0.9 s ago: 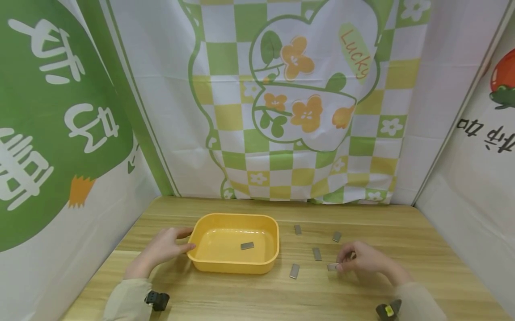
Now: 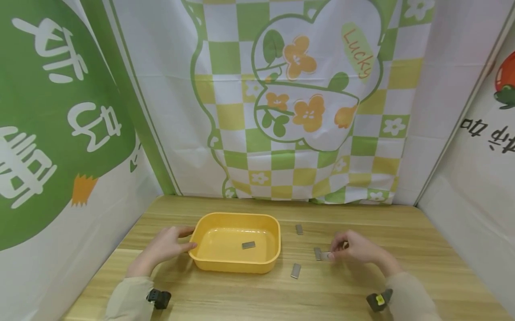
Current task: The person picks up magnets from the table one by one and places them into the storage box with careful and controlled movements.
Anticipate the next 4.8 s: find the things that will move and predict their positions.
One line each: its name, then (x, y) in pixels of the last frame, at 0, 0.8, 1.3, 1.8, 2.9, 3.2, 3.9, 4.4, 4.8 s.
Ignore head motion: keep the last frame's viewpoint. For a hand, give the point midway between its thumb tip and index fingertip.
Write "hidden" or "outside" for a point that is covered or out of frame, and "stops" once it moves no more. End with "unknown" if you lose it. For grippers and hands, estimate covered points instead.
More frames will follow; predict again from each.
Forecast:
small gray rectangular magnet: (326, 256) (314, 246) (309, 242) (302, 238) (286, 230) (283, 229) (275, 228) (266, 226) (261, 225)
right hand: (322, 252) (311, 244) (306, 239) (299, 236) (282, 229) (279, 227) (271, 226) (263, 224) (257, 224)

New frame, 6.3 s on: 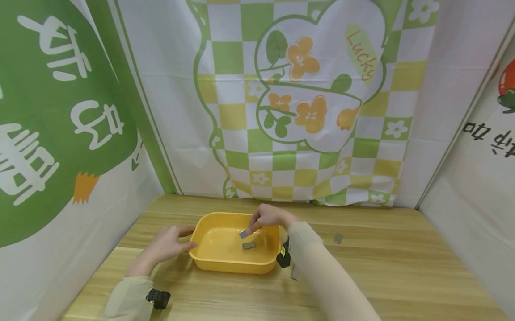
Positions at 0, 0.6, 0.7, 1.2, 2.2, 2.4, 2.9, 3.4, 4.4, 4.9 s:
small gray rectangular magnet: (245, 234) (244, 239) (244, 241) (247, 261) stops
right hand: (242, 229) (241, 234) (243, 235) (241, 237) (242, 228) (245, 227) (253, 225) (260, 223) (273, 225) (276, 232)

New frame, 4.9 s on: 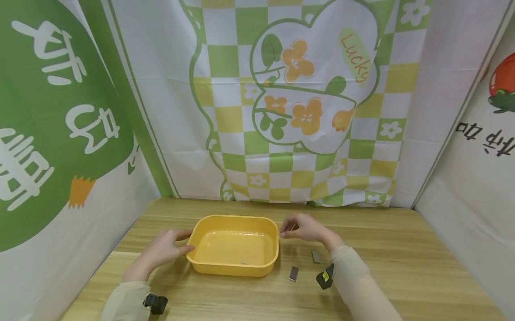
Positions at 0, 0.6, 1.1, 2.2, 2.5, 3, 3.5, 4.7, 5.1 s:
right hand: (274, 233) (279, 241) (283, 250) (289, 265) (289, 267) (289, 269) stops

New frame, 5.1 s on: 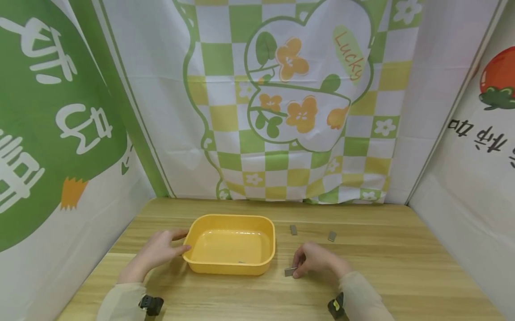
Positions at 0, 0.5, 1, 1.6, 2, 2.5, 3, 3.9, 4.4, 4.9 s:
small gray rectangular magnet: (290, 272) (289, 271) (290, 269) (291, 260) (290, 257) (288, 252) (286, 246) (279, 239) (273, 236) (269, 234)
right hand: (287, 269) (286, 268) (286, 266) (286, 259) (287, 256) (284, 252) (281, 246) (274, 239) (269, 236) (265, 233)

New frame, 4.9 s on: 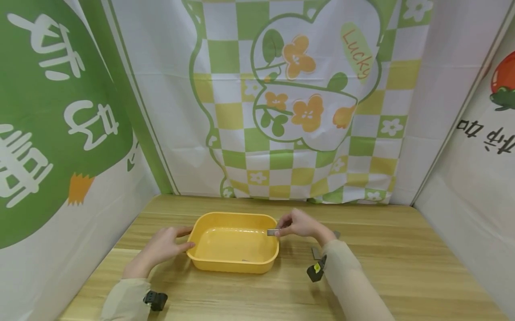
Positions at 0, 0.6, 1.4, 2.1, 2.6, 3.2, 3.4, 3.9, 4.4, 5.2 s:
small gray rectangular magnet: (273, 233) (265, 231) (258, 230) (253, 229) (248, 228) (243, 228) (242, 228) (239, 231) (239, 231) (239, 240)
right hand: (269, 232) (261, 230) (255, 228) (250, 228) (245, 227) (240, 226) stops

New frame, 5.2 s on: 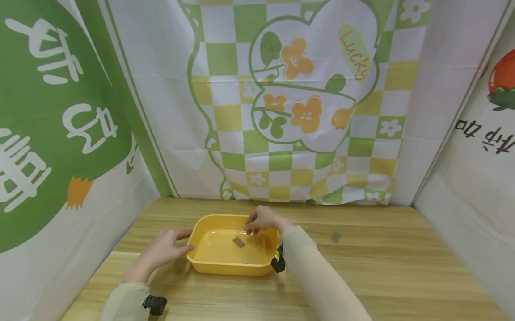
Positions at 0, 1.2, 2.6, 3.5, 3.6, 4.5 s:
right hand: (238, 228) (248, 223) (264, 221) (278, 227) (279, 228) (293, 237)

